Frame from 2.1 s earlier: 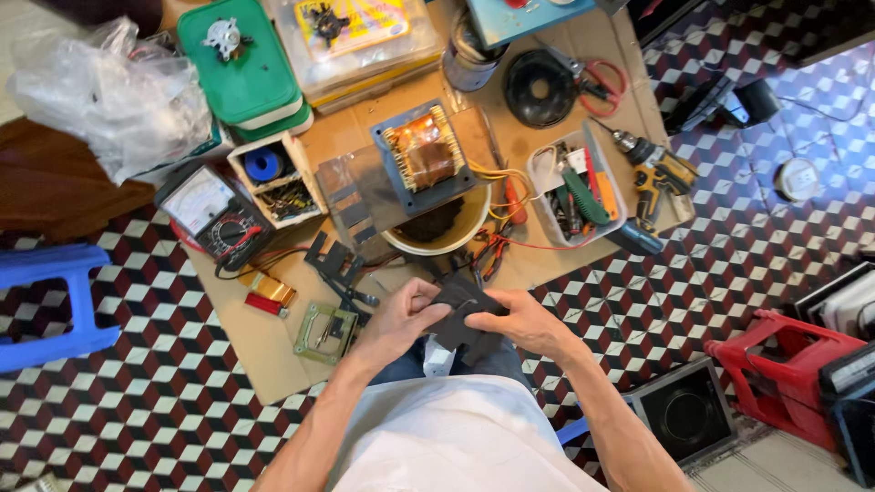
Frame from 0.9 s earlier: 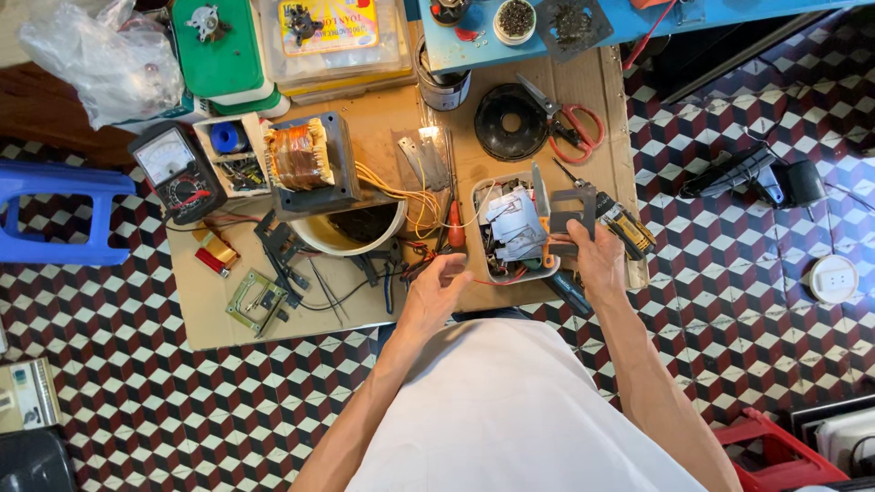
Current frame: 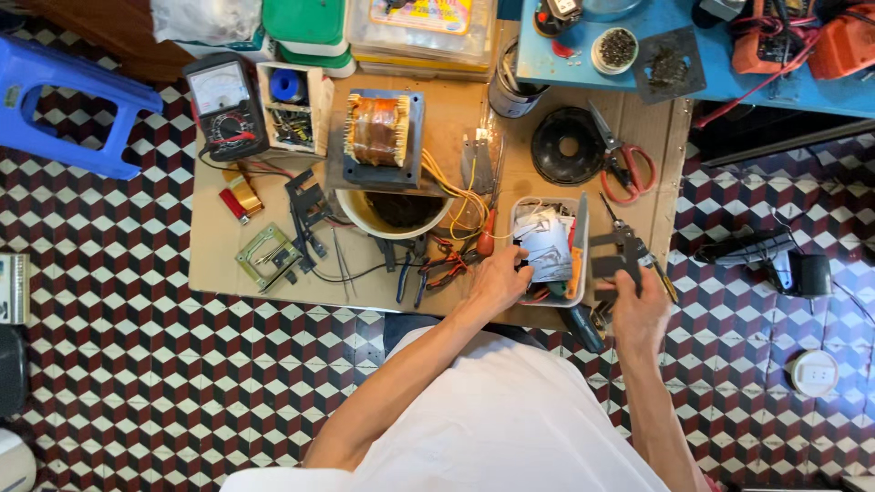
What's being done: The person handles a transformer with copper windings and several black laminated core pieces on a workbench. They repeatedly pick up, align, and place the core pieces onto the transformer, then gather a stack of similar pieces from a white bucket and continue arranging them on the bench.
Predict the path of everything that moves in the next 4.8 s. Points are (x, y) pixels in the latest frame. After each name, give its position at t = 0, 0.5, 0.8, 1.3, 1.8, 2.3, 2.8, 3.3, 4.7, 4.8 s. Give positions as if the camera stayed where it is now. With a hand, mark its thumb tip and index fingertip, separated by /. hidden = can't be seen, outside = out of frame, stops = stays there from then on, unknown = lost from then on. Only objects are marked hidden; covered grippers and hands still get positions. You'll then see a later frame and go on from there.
black E-shaped lamination: (618, 262) (639, 303) (642, 289) (642, 275) (595, 248) (594, 244) (521, 217) (488, 204) (460, 156) (463, 154)
black E-shaped lamination: (544, 251) (558, 233) (544, 247) (548, 256) (526, 259) (464, 284) (288, 148) (351, 134) hidden hidden
left hand: (532, 268)/(523, 251) (577, 257)/(544, 221) (530, 248)/(525, 228) (529, 250)/(530, 241) (505, 248)/(509, 247) (438, 284)/(446, 262) (268, 150)/(281, 156) (321, 133)/(344, 141) (340, 153)/(338, 132) (340, 164)/(336, 126)
right hand: (622, 271)/(618, 264) (651, 317)/(639, 307) (659, 304)/(644, 292) (649, 287)/(670, 260) (615, 247)/(599, 255) (596, 249)/(595, 233) (518, 229)/(555, 189) (482, 218)/(520, 179) (481, 166)/(480, 154) (481, 166)/(479, 151)

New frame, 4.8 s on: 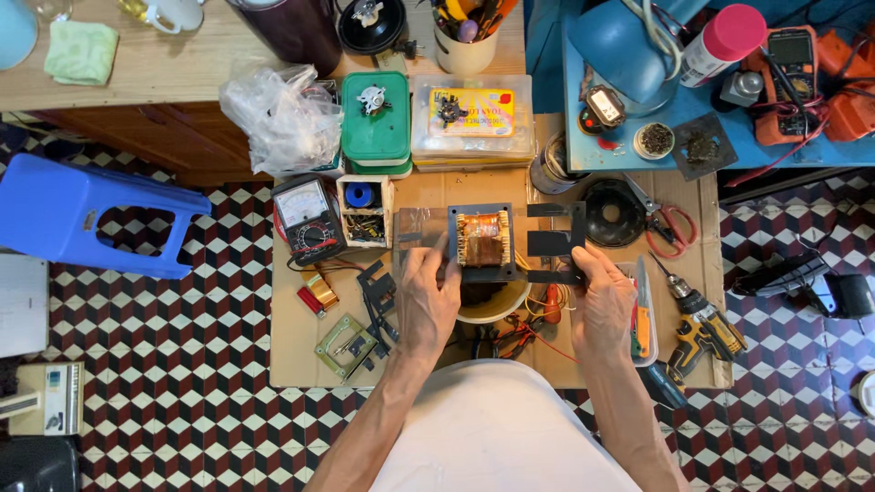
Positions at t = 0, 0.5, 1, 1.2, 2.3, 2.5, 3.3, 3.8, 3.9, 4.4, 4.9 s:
black E-shaped lamination: (559, 243) (547, 235) (525, 227) (527, 231) (525, 230) (526, 230) (527, 235) (523, 223) (524, 222) hidden hidden
left hand: (456, 265)/(447, 232) (457, 264)/(446, 231) (455, 265)/(443, 230) (456, 267)/(445, 233) (478, 275)/(445, 231) (477, 274)/(445, 231) (486, 273)/(453, 229) (481, 264)/(462, 232) (474, 259)/(463, 235) (500, 264)/(472, 231) (451, 297)/(412, 263)
right hand: (580, 253)/(572, 240) (569, 245)/(567, 229) (549, 233)/(546, 216) (548, 237)/(546, 220) (538, 234)/(537, 224) (544, 228)/(534, 229) (541, 233)/(533, 239) (533, 222)/(528, 225) (538, 222)/(535, 220) (533, 261)/(543, 234) (598, 306)/(620, 303)

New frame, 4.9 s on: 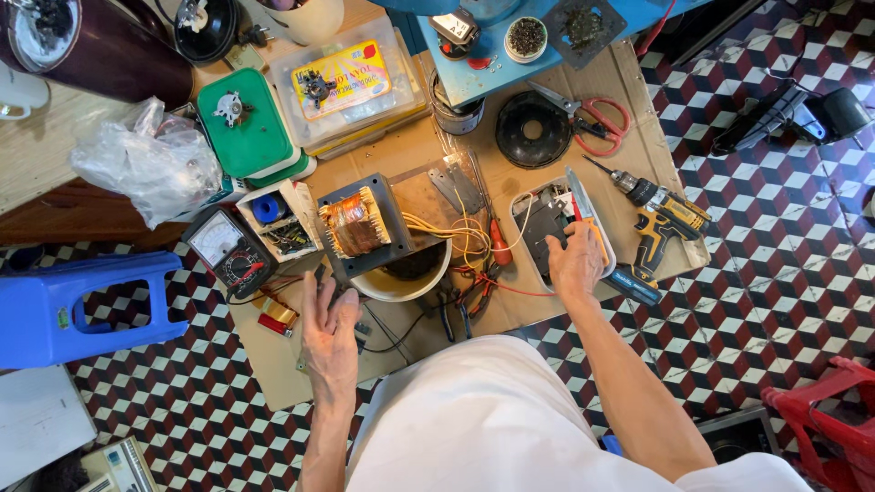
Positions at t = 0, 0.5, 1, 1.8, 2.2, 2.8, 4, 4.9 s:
black E-shaped lamination: (545, 232) (554, 243) (530, 286) (448, 355) (435, 355) (454, 331) (385, 368) (468, 303)
black E-shaped lamination: hidden (558, 232) (533, 269) (439, 334) (425, 332) (454, 304) (488, 229) (490, 322)
thin I-shaped metal strip: hidden (576, 214) (564, 257) (462, 83) (459, 88) stops
left hand: (349, 300)/(308, 274) (440, 325)/(428, 294) (521, 276)/(532, 266) (419, 348)/(444, 331) (406, 343)/(428, 339) (429, 318)/(435, 312) (375, 365)/(364, 325) (455, 311)/(455, 291)
right hand: (546, 240)/(569, 229) (578, 241)/(582, 238) (575, 271)/(568, 263) (494, 81)/(492, 85) (492, 83)/(485, 90) (492, 280)/(492, 269) (515, 251)/(512, 237) (507, 319)/(500, 326)

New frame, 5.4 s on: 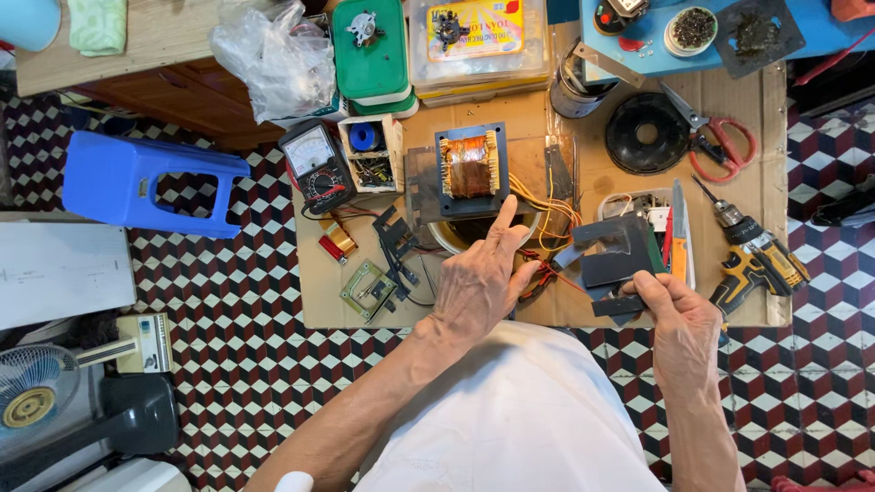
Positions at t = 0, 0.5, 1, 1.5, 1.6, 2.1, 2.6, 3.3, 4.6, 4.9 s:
black E-shaped lamination: (611, 254) (600, 252) (580, 263) (573, 274) (537, 294) (384, 219) (439, 172) (442, 169) hidden hidden
black E-shaped lamination: (623, 276) (610, 271) (595, 283) (602, 255) (636, 249) (645, 206) (630, 182) (614, 188) (538, 163) (522, 158)
left hand: (531, 267)/(518, 232) (491, 265)/(469, 236) (474, 268)/(456, 240) (554, 307)/(553, 286) (524, 289)/(527, 276) (375, 233)/(386, 223) (418, 177)/(426, 167) (424, 174)/(427, 164) (439, 191)/(425, 152) (441, 202)/(426, 155)
right hand: (645, 278)/(628, 284) (636, 277)/(624, 282) (628, 277)/(610, 290) (636, 274)/(629, 277) (674, 252)/(663, 246) (677, 231)/(672, 216) (663, 208)/(660, 187) (643, 209)/(642, 191) (567, 187)/(567, 171) (552, 179)/(548, 166)

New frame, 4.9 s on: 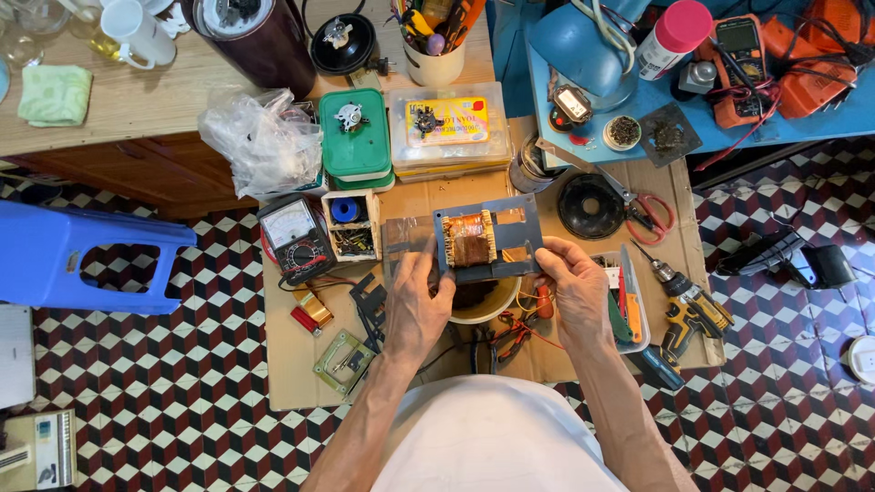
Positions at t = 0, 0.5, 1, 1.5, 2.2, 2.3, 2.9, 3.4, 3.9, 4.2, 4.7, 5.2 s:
black E-shaped lamination: (515, 235) (504, 235) (495, 238) hidden hidden hidden hidden hidden hidden hidden hidden hidden
black E-shaped lamination: hidden hidden hidden hidden (607, 293) (607, 293) (605, 288) (633, 292) (607, 311) (582, 319) (587, 352) (607, 341)
black E-shaped lamination: hidden hidden hidden hidden hidden hidden (606, 287) (635, 293) (612, 313) (691, 331) (620, 316) (628, 359)
left hand: (449, 276)/(431, 235) (460, 283)/(432, 236) (456, 280)/(431, 233) (473, 278)/(443, 235) (458, 278)/(411, 239) (454, 287)/(411, 252) (491, 305)/(458, 273) (556, 327)/(543, 292) (581, 314)/(593, 319) (555, 321)/(568, 324) (567, 334)/(574, 331) (581, 347)/(593, 340)
right hand: (544, 252)/(537, 241) (523, 251)/(518, 240) (504, 257)/(507, 241) (504, 251)/(506, 222) (616, 293)/(621, 290) (618, 300)/(635, 299) (607, 297)/(615, 294) (645, 306)/(635, 310) (625, 326)/(609, 331) (703, 355)/(689, 341) (647, 331)/(626, 334) (652, 370)/(638, 364)

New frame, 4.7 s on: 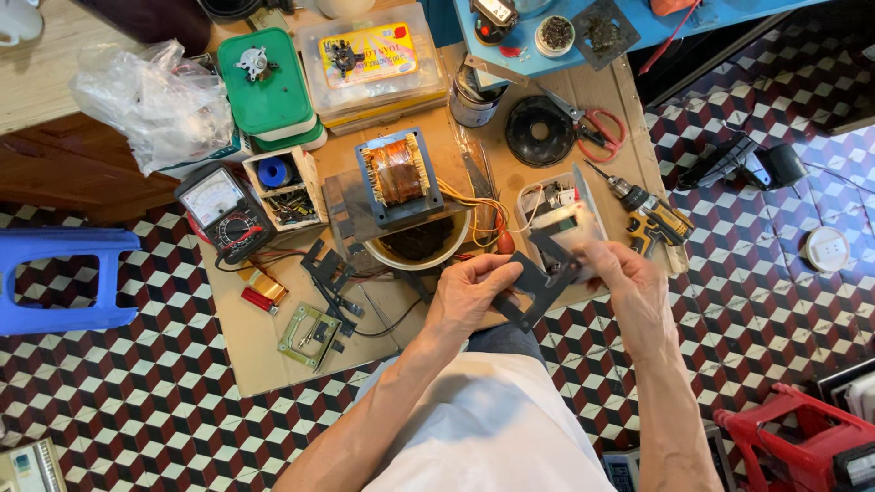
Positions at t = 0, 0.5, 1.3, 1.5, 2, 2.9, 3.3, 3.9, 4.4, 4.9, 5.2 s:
black E-shaped lamination: (535, 280) (551, 263) (328, 220) (349, 211) (359, 195) (359, 193) (360, 195) (367, 193) (368, 194) hidden hidden
black E-shaped lamination: (567, 239) (579, 281) (578, 246) (596, 236) (581, 226) (575, 217) (561, 216) (542, 215) (528, 192) (485, 171) (474, 165)
left hand: (514, 266)/(523, 263) (527, 275)/(540, 267) (318, 233)/(295, 204) (329, 215)/(327, 196) (348, 198)/(345, 183) (349, 195)/(349, 182) (351, 198)/(352, 184) (365, 195)/(361, 188) (374, 195)/(363, 190) stops
right hand: (595, 249)/(575, 257) (602, 287)/(589, 285) (599, 262)/(606, 239) (614, 250)/(620, 230) (600, 241)/(609, 219) (596, 228)/(602, 205) (578, 227)/(583, 204) (561, 227)/(564, 199) (547, 206)/(545, 192) (507, 185)/(511, 173) (500, 176)/(497, 167)

